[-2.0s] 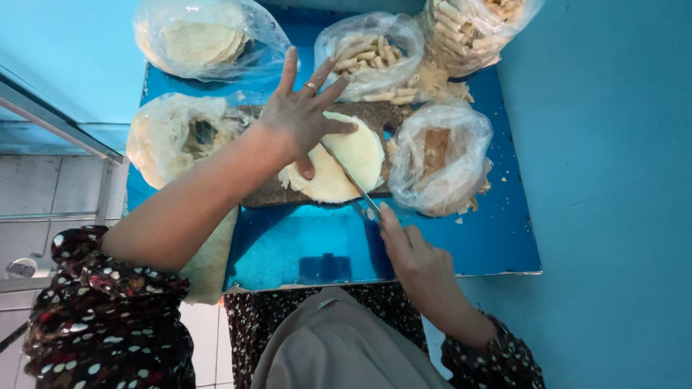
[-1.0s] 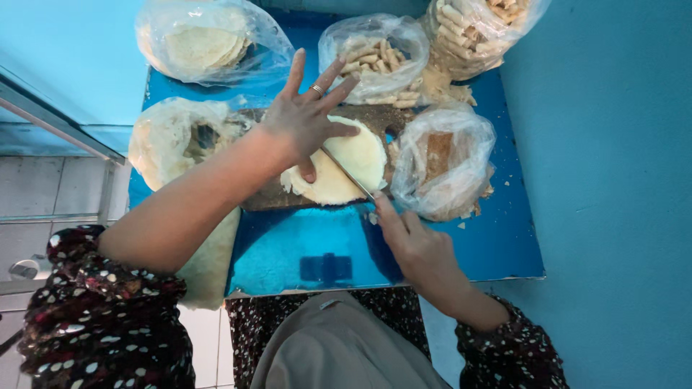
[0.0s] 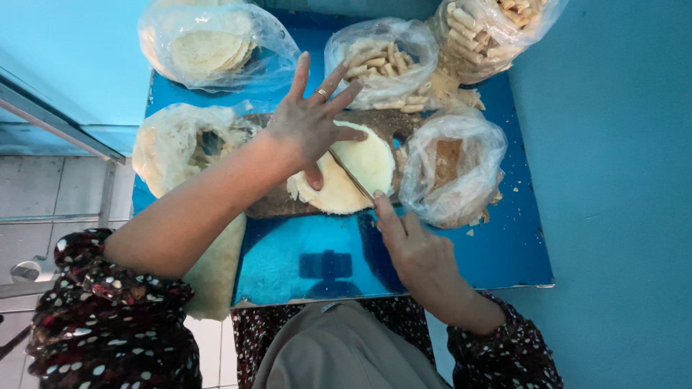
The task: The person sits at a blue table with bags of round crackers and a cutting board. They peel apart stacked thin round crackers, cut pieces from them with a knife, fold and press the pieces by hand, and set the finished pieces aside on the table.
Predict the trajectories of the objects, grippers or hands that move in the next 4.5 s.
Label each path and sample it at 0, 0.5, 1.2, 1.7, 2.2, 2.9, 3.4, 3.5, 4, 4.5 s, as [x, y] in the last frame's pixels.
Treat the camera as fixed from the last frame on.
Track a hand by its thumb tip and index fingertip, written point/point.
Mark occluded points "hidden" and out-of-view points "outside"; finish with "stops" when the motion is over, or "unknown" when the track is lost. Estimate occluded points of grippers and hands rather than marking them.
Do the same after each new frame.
kitchen knife with wooden handle: [371, 198] [359, 186] [405, 247] [414, 250] [416, 242] [416, 248] [462, 251] [514, 226] [546, 221] [514, 223]
left hand: [311, 188]/[362, 137] [311, 188]/[363, 138] [312, 192]/[365, 138] [308, 167]/[345, 126] [337, 154]/[334, 127] [330, 139]/[329, 112] [337, 143]/[334, 118] [331, 185]/[324, 157] [332, 225]/[341, 198] [321, 197]/[322, 183]
right hand: [380, 228]/[379, 193] [378, 215]/[366, 178] [425, 290]/[423, 254] [430, 286]/[431, 252] [438, 280]/[439, 246] [433, 287]/[436, 252] [478, 282]/[488, 255] [520, 267]/[539, 238] [541, 253]/[580, 226] [491, 261]/[525, 223]

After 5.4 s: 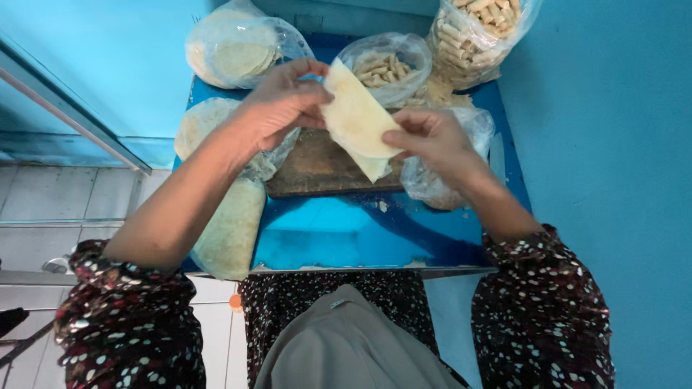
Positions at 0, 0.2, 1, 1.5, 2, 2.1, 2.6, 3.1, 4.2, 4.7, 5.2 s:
stack of thin pale crackers: [358, 119] [374, 126] [359, 134] [356, 131] [357, 118] [346, 110] [339, 141] [336, 143] [342, 140] [337, 141] [342, 145]
left hand: [334, 94]/[337, 72] [356, 116]/[346, 70] [338, 118]/[338, 118] [321, 137]/[335, 124] [340, 139]/[342, 117] [312, 134]/[321, 112] [316, 166]/[315, 145] [315, 166]/[310, 155] [333, 154]/[329, 153] [331, 174]/[324, 160] [319, 145]/[322, 127]
right hand: [386, 140]/[380, 132] [406, 136]/[404, 127] [377, 165]/[368, 144] [376, 165]/[369, 149] [380, 110]/[373, 97] [372, 113]/[365, 100] [376, 153]/[363, 134] [369, 152]/[353, 137] [377, 142]/[363, 132] [382, 155]/[362, 141] [467, 183]/[483, 149]

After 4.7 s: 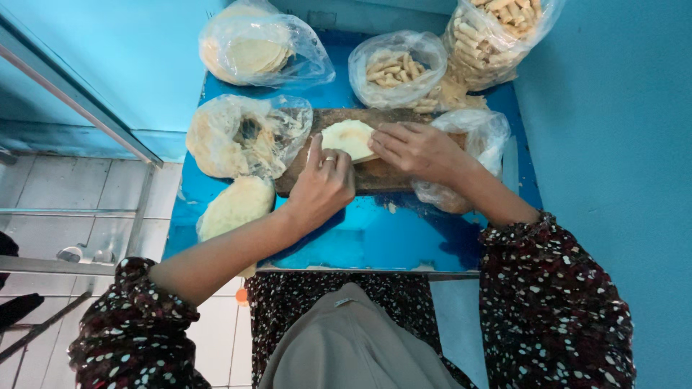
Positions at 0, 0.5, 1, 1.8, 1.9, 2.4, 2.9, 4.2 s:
kitchen knife with wooden handle: [510, 178] [510, 178] [525, 215] [380, 180] [371, 177] [361, 172] [365, 168] [370, 165]
left hand: [340, 175]/[334, 160] [329, 145]/[333, 127] [339, 156]/[333, 134] [314, 139]/[341, 90] [315, 141]/[348, 91] [315, 147]/[369, 134] [336, 138]/[388, 145] [318, 159]/[377, 143]
right hand: [393, 157]/[373, 142] [480, 188]/[498, 155] [511, 236]/[535, 210] [395, 229]/[402, 190] [385, 228]/[390, 189] [384, 236]/[374, 193] [381, 232]/[375, 192] [375, 223]/[382, 186]

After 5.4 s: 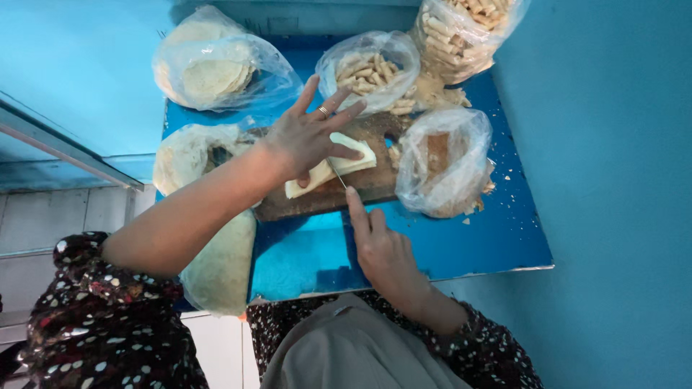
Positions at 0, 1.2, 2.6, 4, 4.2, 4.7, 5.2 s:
kitchen knife with wooden handle: [347, 189] [339, 180] [446, 263] [506, 223] stops
stack of thin pale crackers: [332, 165] [335, 167] [352, 158] [347, 153] [338, 150] [353, 141] [278, 70]
wedge of thin pale crackers: hidden hidden [310, 178] [303, 150] [287, 117] [280, 87] [268, 110]
left hand: [299, 183]/[361, 157] [300, 184]/[362, 158] [296, 183]/[361, 133] [289, 145]/[296, 121] [263, 114]/[268, 89] [277, 105]/[284, 98] [206, 159]/[234, 134]
right hand: [367, 229]/[352, 189] [360, 216]/[345, 175] [476, 304]/[472, 268] [366, 190]/[347, 160] [354, 174]/[339, 149] [371, 142]/[369, 127] [289, 88]/[284, 74]

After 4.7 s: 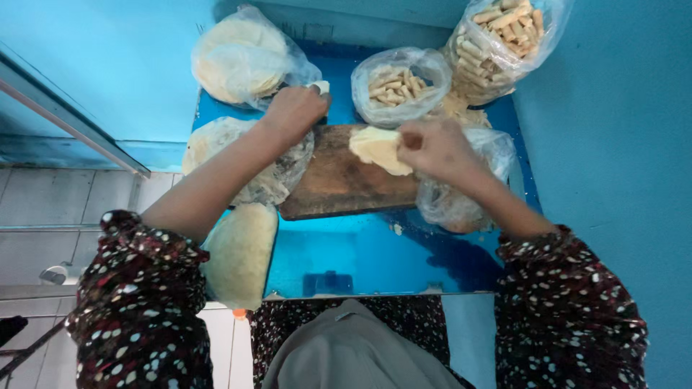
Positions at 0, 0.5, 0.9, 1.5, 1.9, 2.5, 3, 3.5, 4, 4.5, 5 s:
stack of thin pale crackers: [381, 149] [317, 74] [317, 98] stops
wedge of thin pale crackers: [318, 90] [302, 111] stops
large yellowish cracker sheets: [240, 256] [240, 256] [240, 256] [282, 274] [376, 247] [368, 229] [369, 218] [369, 220] [363, 224] [369, 239] [372, 243]
left hand: [317, 107]/[324, 101] [257, 150]/[285, 130] [231, 257]/[193, 234] [283, 270]/[267, 274] [350, 246]/[346, 227] [353, 252]/[370, 239] [358, 255]/[374, 239] [374, 265]/[375, 241] [382, 271]/[370, 252] [372, 271]/[373, 265] [377, 281]/[379, 276]
right hand: [403, 152]/[402, 137] [330, 92]/[327, 78] [348, 137]/[336, 114] [418, 301]/[415, 266] [407, 260]/[411, 214] [375, 257]/[390, 236] [387, 257]/[389, 243] [383, 270]/[386, 261] [388, 265]/[390, 260] [397, 259]/[392, 258] [399, 267]/[397, 264]

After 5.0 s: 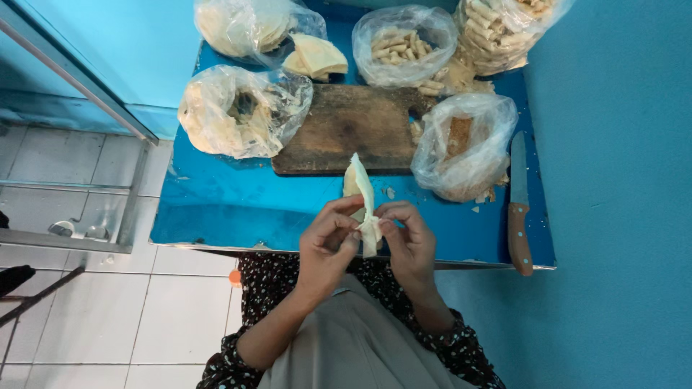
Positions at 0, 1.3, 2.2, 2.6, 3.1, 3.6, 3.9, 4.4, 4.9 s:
large yellowish cracker sheets: [361, 202] [374, 208] [366, 217] [366, 223] [361, 227] [359, 225] [363, 226] [350, 230] [370, 229]
left hand: [359, 232]/[361, 227] [375, 238]/[363, 228] [363, 237]/[360, 231] [357, 234]/[356, 230] [358, 232]/[356, 231] [358, 239]/[344, 239] [349, 239]/[336, 240] [365, 258]/[346, 214] [371, 254]/[374, 237]
right hand: [383, 220]/[381, 218] [388, 231]/[385, 227] [381, 234]/[379, 231] [386, 230]/[382, 229] [378, 235]/[381, 234] [369, 233]/[375, 225] [379, 234]/[387, 222] [370, 247]/[377, 237] [385, 245]/[393, 215]

